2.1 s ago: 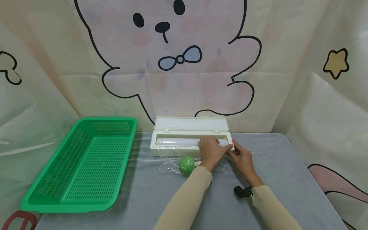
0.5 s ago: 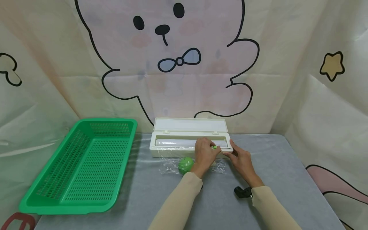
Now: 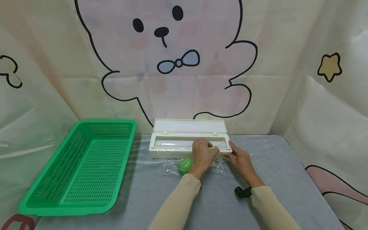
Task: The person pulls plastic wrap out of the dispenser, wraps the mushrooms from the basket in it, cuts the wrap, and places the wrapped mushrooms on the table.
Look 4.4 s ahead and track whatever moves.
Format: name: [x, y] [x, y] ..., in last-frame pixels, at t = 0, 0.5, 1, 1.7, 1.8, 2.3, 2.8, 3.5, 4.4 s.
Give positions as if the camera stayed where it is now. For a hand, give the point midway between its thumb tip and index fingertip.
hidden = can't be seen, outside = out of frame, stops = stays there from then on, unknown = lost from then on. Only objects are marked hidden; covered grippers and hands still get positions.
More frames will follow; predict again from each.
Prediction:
small green slide cutter: [212, 148] [210, 148] [205, 148] [196, 148] [194, 148] [192, 148] [191, 148] [189, 148] [171, 147]
left hand: [217, 148] [215, 149] [210, 149] [201, 149] [199, 149] [197, 149] [196, 148] [194, 148] [175, 147]

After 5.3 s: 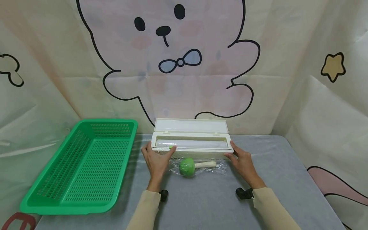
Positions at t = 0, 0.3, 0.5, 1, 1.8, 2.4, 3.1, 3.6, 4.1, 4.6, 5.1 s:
green-capped toy mushroom in plastic wrap: [194, 166] [194, 166] [194, 166] [194, 166] [194, 166] [191, 166] [191, 165] [191, 169] [192, 170] [192, 175] [193, 174]
small green slide cutter: [171, 148] [167, 147] [162, 147] [153, 148] stops
left hand: [166, 144] [164, 144] [161, 144] [156, 144] [173, 165] [174, 167] [172, 166] [176, 165] [176, 164] [184, 171] [188, 165]
right hand: [232, 149] [231, 149] [232, 149] [232, 149] [231, 148] [235, 148] [219, 165] [215, 170] [217, 172] [209, 176] [210, 172]

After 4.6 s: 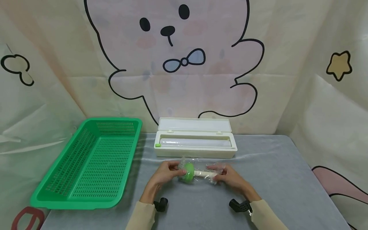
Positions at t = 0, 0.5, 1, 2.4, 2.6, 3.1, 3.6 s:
left hand: [187, 169] [191, 163] [192, 157] [195, 160] [190, 161] [189, 160] [190, 155]
right hand: [212, 175] [213, 171] [213, 168] [206, 166] [206, 167] [207, 168] [208, 172]

